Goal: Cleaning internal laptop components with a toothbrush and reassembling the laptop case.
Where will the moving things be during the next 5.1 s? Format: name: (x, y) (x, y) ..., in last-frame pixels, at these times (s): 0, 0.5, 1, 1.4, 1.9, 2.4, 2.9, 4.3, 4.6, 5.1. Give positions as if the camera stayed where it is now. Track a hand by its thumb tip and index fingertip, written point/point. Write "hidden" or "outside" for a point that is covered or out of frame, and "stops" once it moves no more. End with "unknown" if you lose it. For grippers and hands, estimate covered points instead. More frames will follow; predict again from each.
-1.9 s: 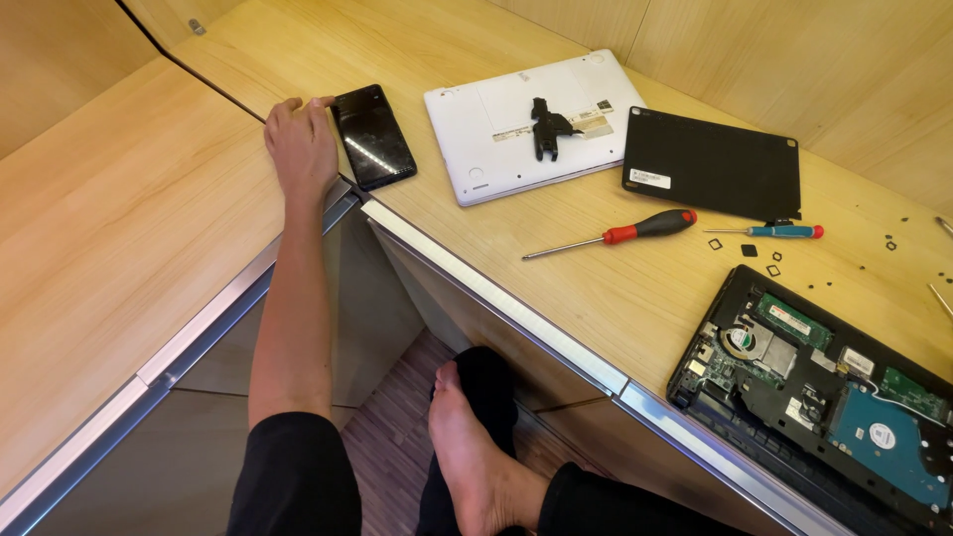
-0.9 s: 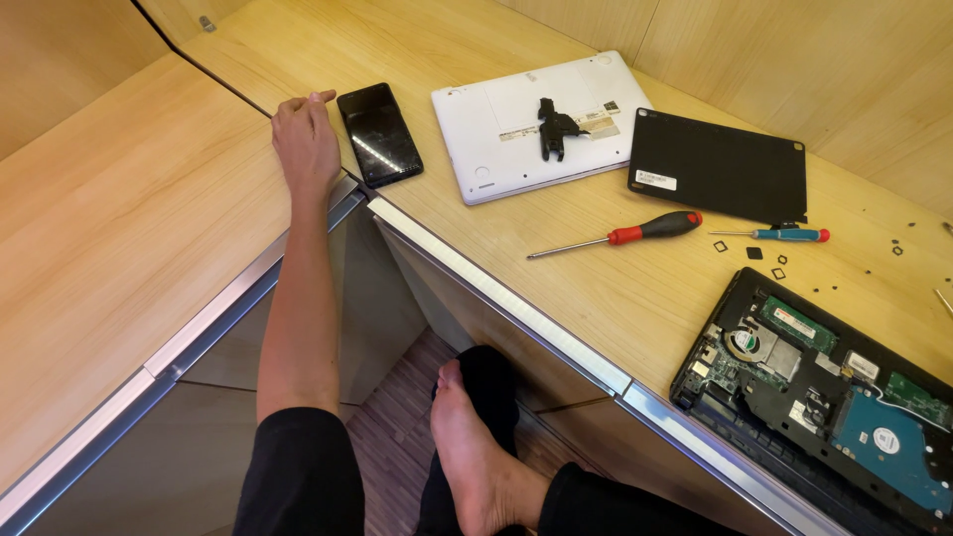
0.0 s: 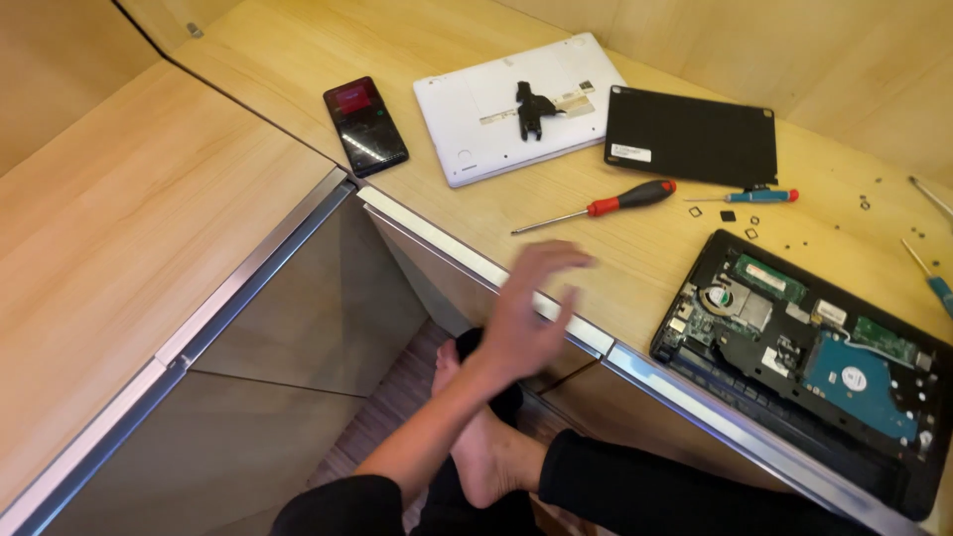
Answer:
orange and white toothbrush: hidden (949, 474) (945, 522) outside outside outside (935, 506) (874, 395) (874, 413) outside
left hand: (563, 289)/(572, 257) (791, 367)/(805, 319) (777, 372)/(798, 328) (775, 374)/(798, 329) (908, 443)/(915, 434) (917, 452)/(936, 458) (681, 288)/(681, 290) (738, 397)/(781, 382) (745, 408)/(783, 384) (790, 388)/(804, 363)
right hand: (853, 302)/(849, 281) outside outside/(952, 533) outside outside outside outside (926, 429)/(900, 404) (899, 444)/(883, 424) outside

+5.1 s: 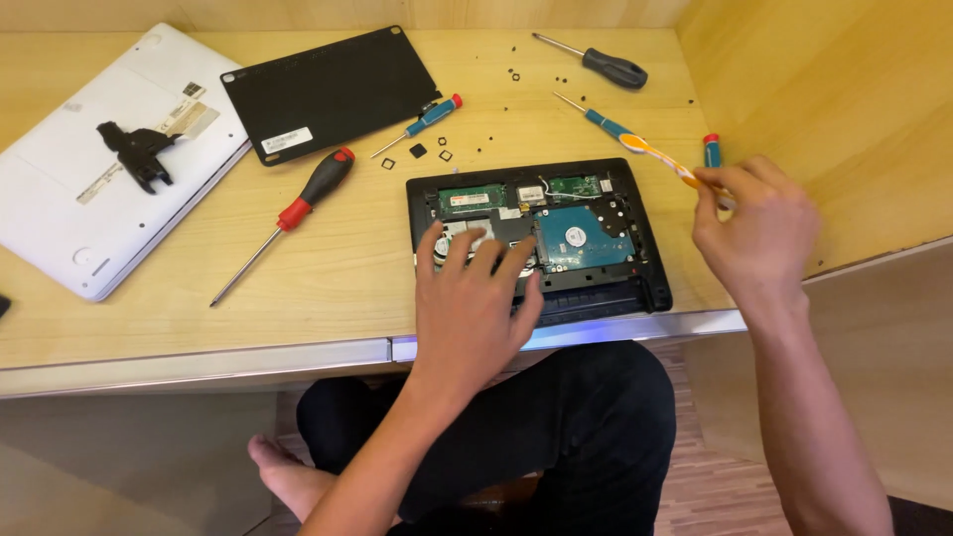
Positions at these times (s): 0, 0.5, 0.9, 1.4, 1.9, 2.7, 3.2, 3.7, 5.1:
orange and white toothbrush: (682, 173) (650, 176) stops
left hand: (531, 276)/(530, 247) (530, 234)/(527, 209) (529, 237)/(527, 209) (532, 239)/(526, 209) (531, 239)/(526, 188) (532, 237)/(535, 191) (535, 237)/(530, 182) (535, 239)/(531, 185) (540, 234)/(530, 193)
right hand: (705, 191)/(695, 178) (565, 184)/(555, 177) (548, 199)/(540, 179) (555, 218)/(546, 192) (560, 212)/(553, 209) (563, 207)/(555, 198) (563, 205)/(557, 201) (562, 205)/(553, 202) (557, 199)/(550, 196)

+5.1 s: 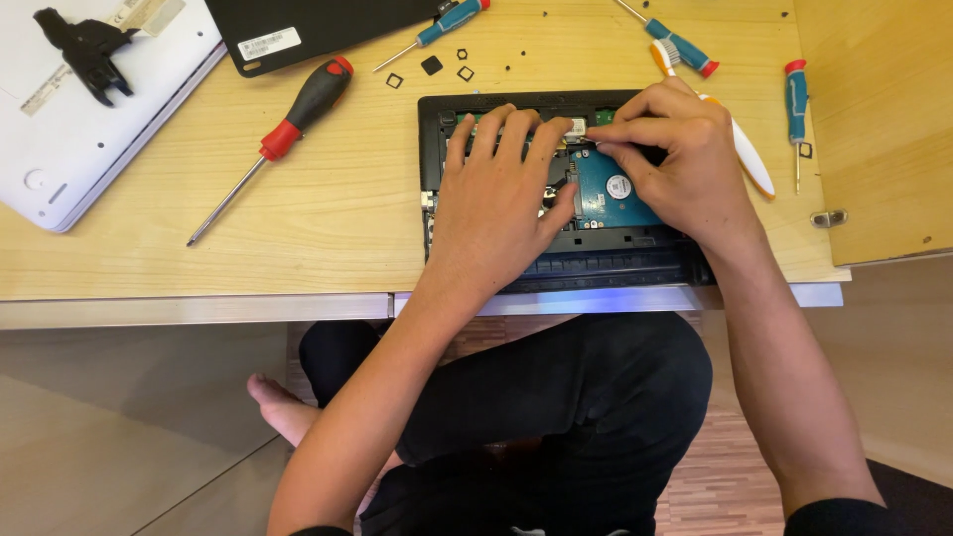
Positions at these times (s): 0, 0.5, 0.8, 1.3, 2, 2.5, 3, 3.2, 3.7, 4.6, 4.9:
left hand: (571, 180)/(563, 127) (573, 179)/(572, 131) (573, 179)/(570, 136) (573, 181)/(568, 133) (572, 177)/(576, 130) (573, 177)/(572, 134) (574, 178)/(574, 126) (573, 177)/(576, 129) (575, 177)/(574, 133) (569, 165)/(567, 141) (568, 181)/(574, 147)
right hand: (596, 136)/(588, 131) (596, 138)/(585, 133) (599, 136)/(587, 136) (612, 129)/(589, 135) (617, 133)/(590, 131) (592, 146)/(593, 135) (591, 145)/(592, 145) (591, 142)/(591, 144) (590, 146)/(590, 145) (700, 79)/(694, 95) (714, 73)/(709, 78)

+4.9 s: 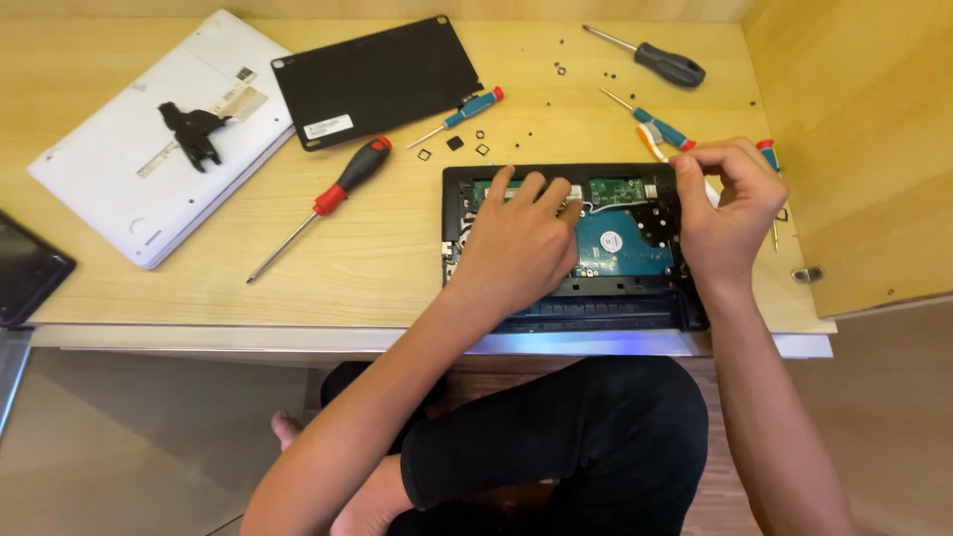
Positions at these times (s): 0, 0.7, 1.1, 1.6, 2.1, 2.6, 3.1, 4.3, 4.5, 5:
large red and black screwdriver: (328, 201) (328, 201) (328, 201) (328, 201) (328, 195) (459, 144) (306, 190) (329, 214) stops
black laptop bottom cover: (377, 82) (377, 82) (377, 82) (377, 82) (377, 82) (377, 82) (377, 82) (381, 68) (372, 51) (453, 16)
left hand: (565, 238)/(570, 211) (587, 255)/(573, 237) (596, 256)/(568, 232) (605, 268)/(564, 256) (296, 220)/(294, 217) (468, 179)/(468, 165) (295, 225)/(301, 211) (310, 113)/(265, 83) (292, 84)/(247, 67) (353, 108)/(321, 69)
right hand: (681, 154)/(676, 158) (680, 160)/(674, 163) (672, 159)/(664, 168) (755, 34)/(756, 41) (680, 87)/(675, 96) (669, 96)/(663, 108) (654, 103)/(654, 118) (654, 108)/(653, 119) (653, 107)/(651, 118) (656, 99)/(648, 108)

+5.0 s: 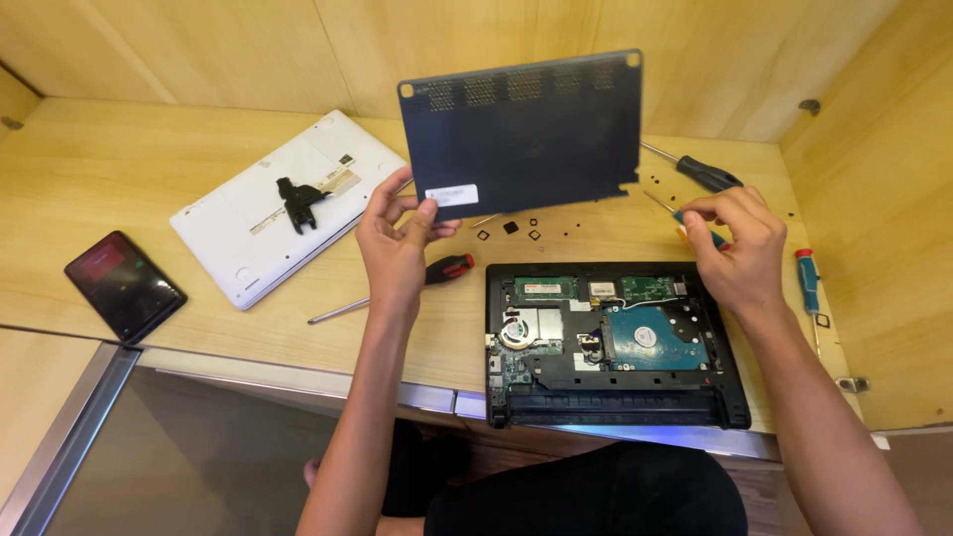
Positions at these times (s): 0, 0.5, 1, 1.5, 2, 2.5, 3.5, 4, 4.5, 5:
black laptop bottom cover: (523, 136) (648, 167) (618, 285) (623, 343) (617, 330) (608, 328) stops
left hand: (434, 198)/(412, 167) (511, 272)/(461, 217) (518, 311)/(484, 238) (466, 345)/(475, 315) (480, 357)/(477, 311) (505, 347)/(496, 312) (522, 323)/(515, 287) (523, 324)/(503, 254) (531, 324)/(511, 259) (532, 321)/(521, 280)
right hand: (693, 209)/(686, 215) (737, 189)/(729, 194) (717, 290)/(724, 260) (719, 341)/(715, 315) (717, 333)/(724, 307) (698, 335)/(718, 304) (687, 311)/(685, 274) (686, 303)/(696, 260) (679, 294)/(683, 252) (675, 305)/(687, 259)

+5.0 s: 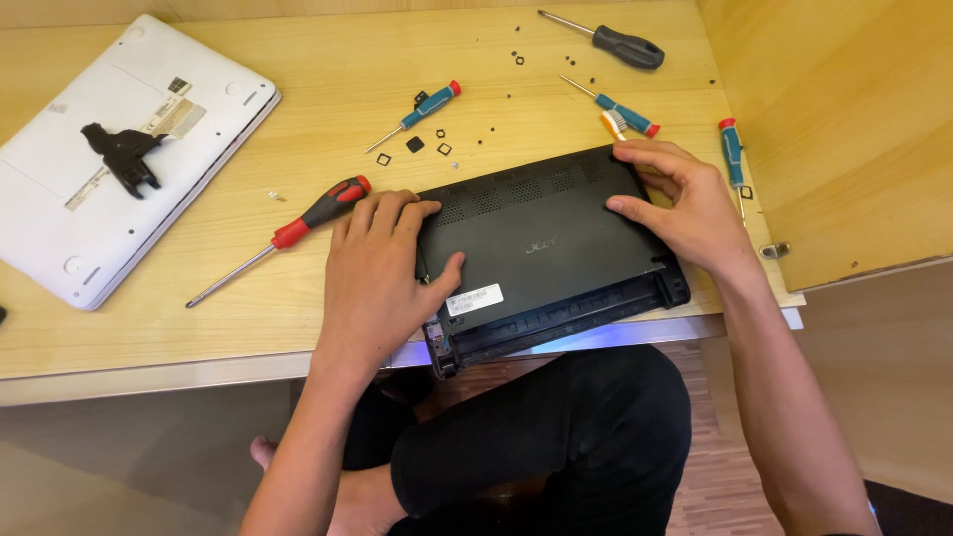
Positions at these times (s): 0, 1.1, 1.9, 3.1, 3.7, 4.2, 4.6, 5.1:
black laptop bottom cover: (539, 241) (537, 258) (526, 280) stops
black laptop: (542, 256) (534, 273) (527, 287) stops
left hand: (456, 256)/(434, 210) (563, 304)/(564, 230) (536, 308)/(516, 251) (474, 360)/(441, 335) (481, 360)/(412, 298) (493, 362)/(455, 313) (484, 360)/(487, 338) (501, 360)/(487, 349)
right hand: (607, 208)/(614, 152) (616, 221)/(609, 170) (523, 153)/(536, 160) (381, 176)/(363, 175) (478, 267)/(457, 222) (540, 292)/(517, 229) (534, 310)/(517, 229) (521, 363)/(511, 224)

